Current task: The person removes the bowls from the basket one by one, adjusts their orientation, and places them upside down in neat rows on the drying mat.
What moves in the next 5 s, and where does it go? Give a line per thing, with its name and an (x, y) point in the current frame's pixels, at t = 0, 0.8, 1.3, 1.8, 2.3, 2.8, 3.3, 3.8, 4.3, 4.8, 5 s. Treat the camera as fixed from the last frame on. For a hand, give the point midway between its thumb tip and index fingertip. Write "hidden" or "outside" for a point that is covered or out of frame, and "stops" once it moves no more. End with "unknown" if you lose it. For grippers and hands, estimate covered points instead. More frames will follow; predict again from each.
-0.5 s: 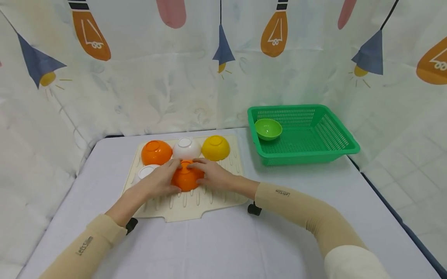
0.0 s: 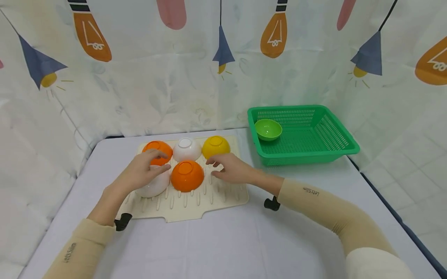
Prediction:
green plastic bowl: (268, 129) (268, 129) (268, 129) (269, 130) (268, 130) (271, 127) (271, 115) (242, 127) (222, 150) (220, 156) (219, 156)
left hand: (160, 165) (122, 168) (119, 174) (119, 174) (118, 175) (119, 175) (119, 175) (118, 175) (119, 175) (113, 162) (122, 149)
right hand: (202, 170) (259, 107) (279, 109) (273, 123) (273, 127) (279, 122) (276, 111) (245, 120) (225, 142) (222, 148) (221, 148)

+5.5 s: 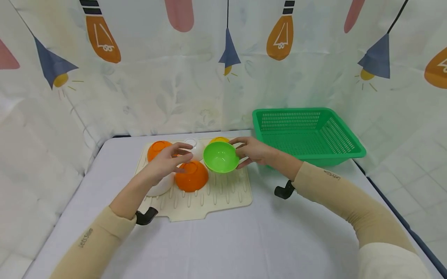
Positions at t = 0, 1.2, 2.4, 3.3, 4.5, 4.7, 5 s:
green plastic bowl: (221, 157) (221, 158) (225, 165) (226, 168) (221, 164) (221, 166) (224, 170)
left hand: (183, 152) (199, 152) (210, 176) (216, 175) (210, 169) (211, 170) (215, 174)
right hand: (223, 151) (225, 151) (221, 153) (224, 159) (217, 169) (217, 172) (219, 176)

